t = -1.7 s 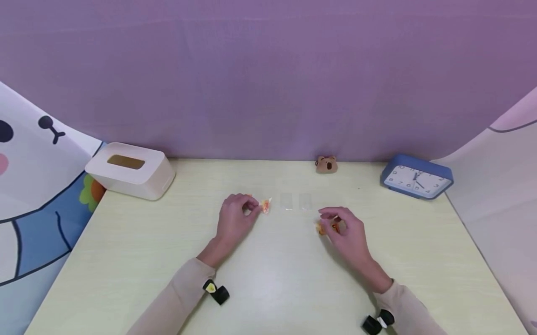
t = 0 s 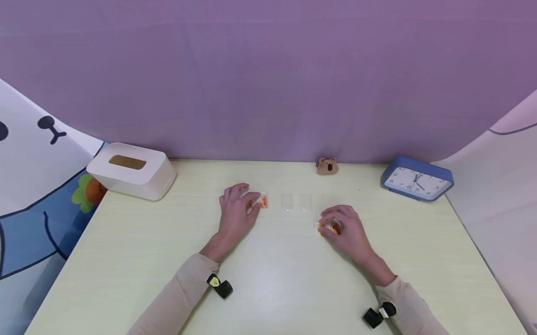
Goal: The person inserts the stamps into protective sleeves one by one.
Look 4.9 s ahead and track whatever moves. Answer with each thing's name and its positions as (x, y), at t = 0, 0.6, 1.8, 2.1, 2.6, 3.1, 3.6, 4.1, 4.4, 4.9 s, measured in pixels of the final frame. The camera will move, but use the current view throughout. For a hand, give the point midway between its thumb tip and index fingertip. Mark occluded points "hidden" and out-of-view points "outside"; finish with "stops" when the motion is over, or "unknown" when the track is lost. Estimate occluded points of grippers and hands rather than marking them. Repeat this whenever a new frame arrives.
orange and cream stamp: (321, 227) (322, 227) (324, 222) (323, 222) (319, 225) (306, 233) (304, 233) (300, 235) stops
clear plastic sleeve: (287, 202) (287, 202) (287, 215) (283, 228) (280, 238) (276, 238) (285, 240) stops
left hand: (258, 200) (259, 200) (286, 229) (284, 241) (274, 251) (276, 241) (277, 242) stops
right hand: (319, 227) (322, 222) (327, 218) (327, 219) (323, 221) (310, 229) (309, 230) (306, 234) (305, 235) (302, 237)

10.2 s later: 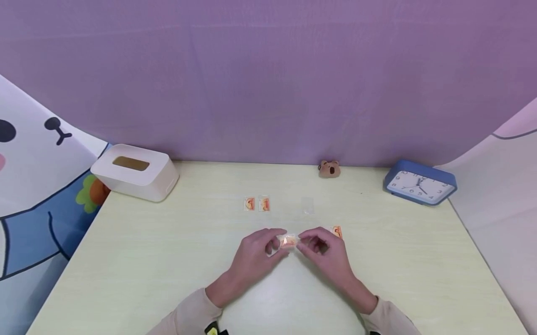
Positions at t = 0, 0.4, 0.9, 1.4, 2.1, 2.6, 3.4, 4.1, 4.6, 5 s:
orange and cream stamp: (289, 242) (293, 245) (298, 247) (299, 252) (287, 230) (285, 217) (285, 206) stops
clear plastic sleeve: (288, 242) (292, 245) (297, 247) (298, 252) (287, 230) (285, 217) (285, 206) stops
clear plastic sleeve: (308, 206) (308, 206) (308, 206) (308, 206) (308, 206) (308, 206) (308, 206) (308, 206) (307, 207) (308, 221)
left hand: (286, 245) (292, 251) (287, 244) (292, 249) (280, 228) (278, 213) (277, 201) (279, 202) (304, 209) (306, 225)
right hand: (298, 243) (302, 240) (300, 241) (297, 243) (327, 223) (336, 229) (336, 233) (337, 231) (339, 227) (341, 227)

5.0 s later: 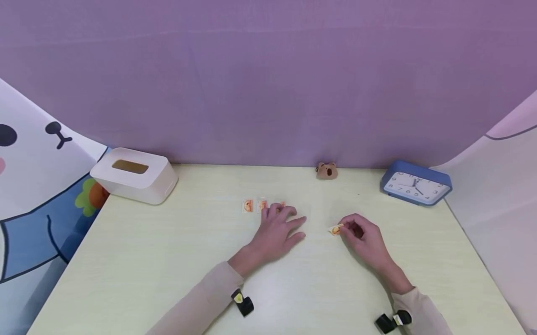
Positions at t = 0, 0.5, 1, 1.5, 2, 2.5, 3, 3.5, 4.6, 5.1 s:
orange and cream stamp: (336, 229) (336, 227) (329, 230) (321, 235) (312, 244) (307, 245) (298, 243) (294, 247) (293, 243) (293, 243)
clear plastic sleeve: (305, 221) (293, 243) (288, 242) (282, 247) (279, 249) (286, 248) (287, 248) (288, 248) (283, 243) (282, 243)
left hand: (304, 226) (291, 248) (285, 246) (288, 248) (279, 252) (279, 250) (281, 251) (281, 251) (282, 245) (280, 246)
right hand: (338, 228) (339, 228) (334, 229) (325, 236) (316, 244) (311, 246) (304, 246) (299, 248) (294, 243) (295, 242)

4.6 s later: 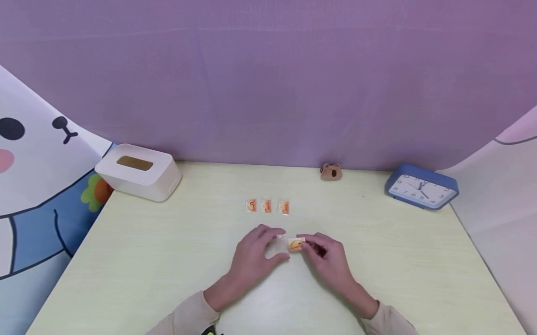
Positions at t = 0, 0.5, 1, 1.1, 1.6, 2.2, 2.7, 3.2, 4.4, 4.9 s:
clear plastic sleeve: (287, 244) (286, 244) (284, 240) (284, 240) (284, 241) (287, 242) (287, 242) (287, 241) (296, 247) (305, 243)
left hand: (286, 246) (284, 246) (282, 243) (282, 243) (283, 244) (284, 245) (284, 246) (283, 244) (290, 253) (291, 259)
right hand: (297, 244) (299, 243) (306, 240) (306, 241) (306, 240) (302, 244) (300, 245) (303, 243) (302, 240) (308, 233)

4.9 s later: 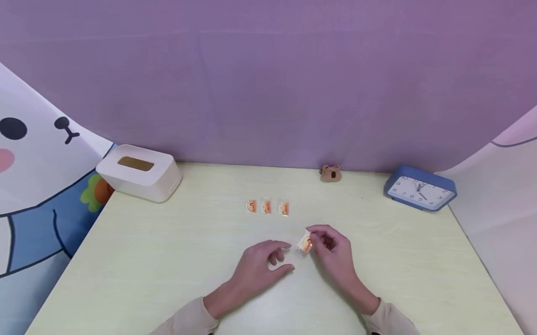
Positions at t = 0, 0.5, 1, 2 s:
orange and cream stamp: (305, 244) (311, 229) (305, 218) (301, 208)
clear plastic sleeve: (305, 244) (311, 229) (304, 218) (301, 208)
left hand: (291, 259) (282, 273) (274, 264) (274, 263)
right hand: (308, 234) (310, 222) (304, 212) (298, 200)

